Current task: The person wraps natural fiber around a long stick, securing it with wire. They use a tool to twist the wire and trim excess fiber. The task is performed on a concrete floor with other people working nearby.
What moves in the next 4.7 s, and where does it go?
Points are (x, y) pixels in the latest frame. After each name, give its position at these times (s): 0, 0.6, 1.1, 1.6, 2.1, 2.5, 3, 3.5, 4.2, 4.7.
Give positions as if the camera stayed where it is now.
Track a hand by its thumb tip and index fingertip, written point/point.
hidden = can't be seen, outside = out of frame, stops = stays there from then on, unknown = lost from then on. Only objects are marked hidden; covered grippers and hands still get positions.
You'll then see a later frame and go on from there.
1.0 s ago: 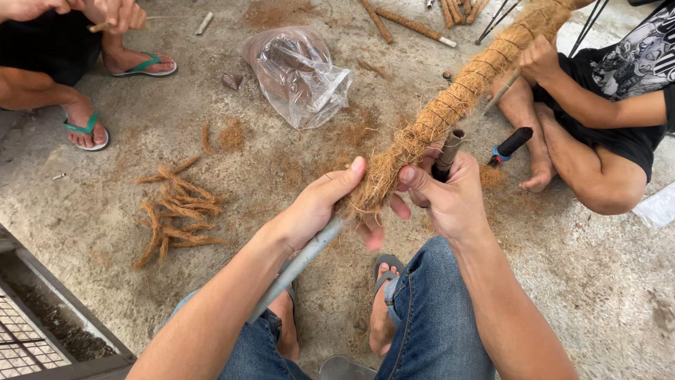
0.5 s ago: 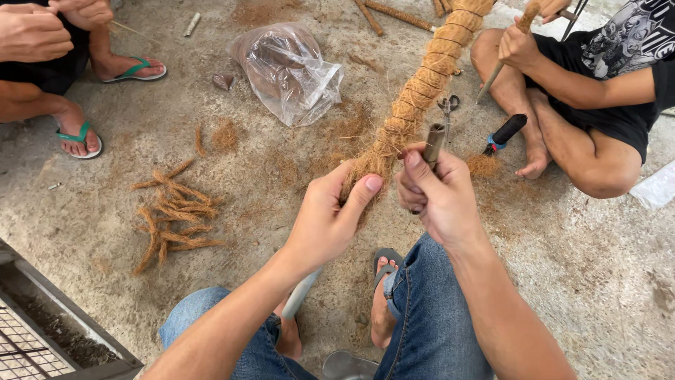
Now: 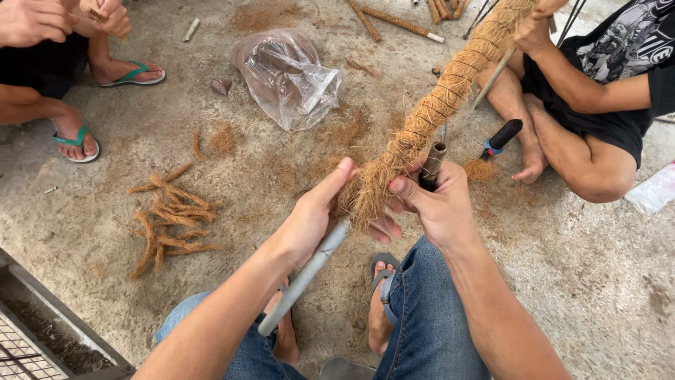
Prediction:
coir-wrapped gray pole: (417, 132) (414, 133) (433, 133) (434, 135) (425, 125) (419, 116) (422, 123) (427, 121) (411, 115) (428, 128)
brown spool tube of black wire: (432, 166) (427, 157) (439, 161) (443, 160) (437, 151) (448, 152) (440, 156) (437, 157) (430, 155) (436, 170)
left hand: (344, 162)/(387, 191) (374, 170)/(381, 178) (357, 166)/(385, 173) (383, 185)/(395, 193) (381, 184)/(394, 178) (382, 184)/(393, 170) (387, 186)/(386, 153) (369, 169)/(380, 171) (377, 172)/(371, 170) (377, 185)/(387, 164)
right hand: (398, 184)/(407, 179) (406, 176)/(404, 179) (401, 176)/(403, 176) (393, 190)/(405, 179) (418, 168)/(412, 171) (426, 166)/(417, 162) (405, 173)/(413, 168) (404, 173)/(413, 171) (411, 169)/(408, 163) (400, 178)/(410, 168)

